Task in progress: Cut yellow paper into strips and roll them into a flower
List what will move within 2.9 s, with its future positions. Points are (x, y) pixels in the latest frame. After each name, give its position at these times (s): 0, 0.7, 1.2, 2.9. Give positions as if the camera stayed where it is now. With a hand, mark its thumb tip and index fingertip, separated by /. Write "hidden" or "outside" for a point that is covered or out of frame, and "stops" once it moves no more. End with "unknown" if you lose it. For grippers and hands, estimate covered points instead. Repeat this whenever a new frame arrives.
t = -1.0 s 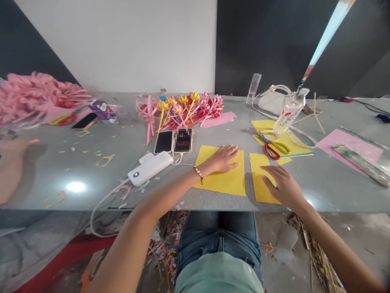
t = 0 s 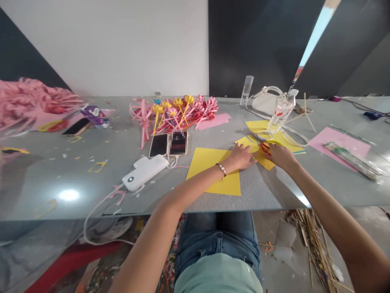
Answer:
narrow yellow paper piece: (257, 153) (264, 153) hidden (267, 152)
left hand: (258, 161)/(257, 155) (265, 160)/(263, 155) (243, 155)/(245, 151) (234, 179)/(229, 170)

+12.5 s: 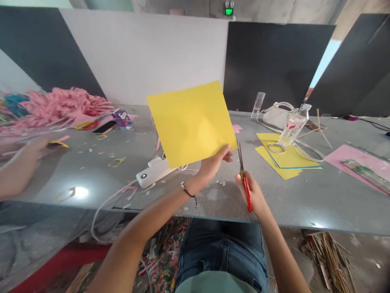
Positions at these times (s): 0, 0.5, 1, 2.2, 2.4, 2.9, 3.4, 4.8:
large yellow paper sheet: (193, 125) (186, 117) (199, 117) (200, 120) (201, 121) (201, 119) (202, 122) (201, 127)
left hand: (230, 145)/(230, 152) (233, 149)/(233, 162) (237, 157)/(237, 168) stops
right hand: (234, 177)/(243, 186) (233, 181)/(240, 190) (234, 182)/(242, 191) (235, 181)/(240, 192) (236, 181)/(240, 193) (235, 182)/(239, 194) (235, 182)/(239, 194) (235, 181)/(241, 197)

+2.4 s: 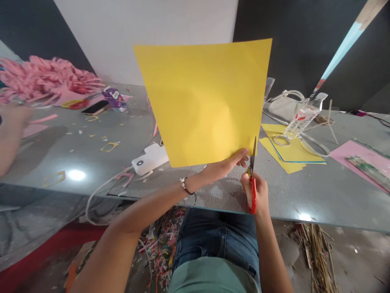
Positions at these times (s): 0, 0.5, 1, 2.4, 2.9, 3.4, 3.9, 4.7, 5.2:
large yellow paper sheet: (207, 103) (208, 100) (209, 104) (208, 111) (207, 110) (206, 114) (216, 133) (231, 150) (232, 150)
left hand: (249, 148)/(246, 163) (249, 148)/(245, 161) (249, 147)/(244, 161) (250, 147)/(246, 163) (250, 148)/(245, 162) (250, 151)/(247, 163) (246, 148)/(247, 161) (253, 164)/(251, 178) (254, 165)/(246, 179)
right hand: (242, 174)/(245, 186) (241, 175)/(244, 187) (240, 175)/(243, 188) (241, 174)/(245, 190) (241, 174)/(245, 190) (241, 174)/(245, 190) (240, 175)/(243, 189) (253, 175)/(248, 188) (250, 175)/(247, 191)

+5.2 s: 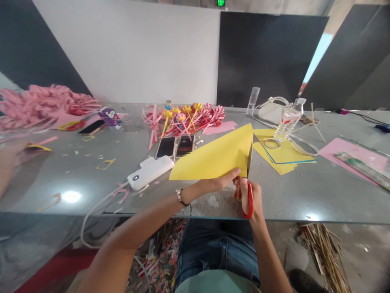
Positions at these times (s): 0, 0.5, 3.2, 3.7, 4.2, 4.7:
large yellow paper sheet: (219, 157) (219, 158) (226, 155) (226, 158) stops

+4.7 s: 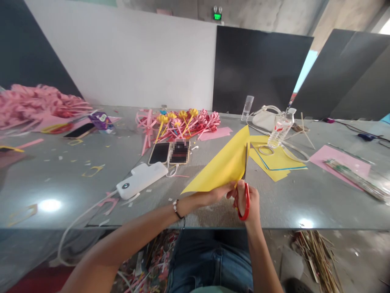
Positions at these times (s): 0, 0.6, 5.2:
large yellow paper sheet: (224, 166) (222, 166) (207, 155)
red-handled scissors: (245, 183) (246, 182) (244, 155)
right hand: (237, 180)/(233, 198) (238, 179)/(236, 197) (239, 151)/(238, 167)

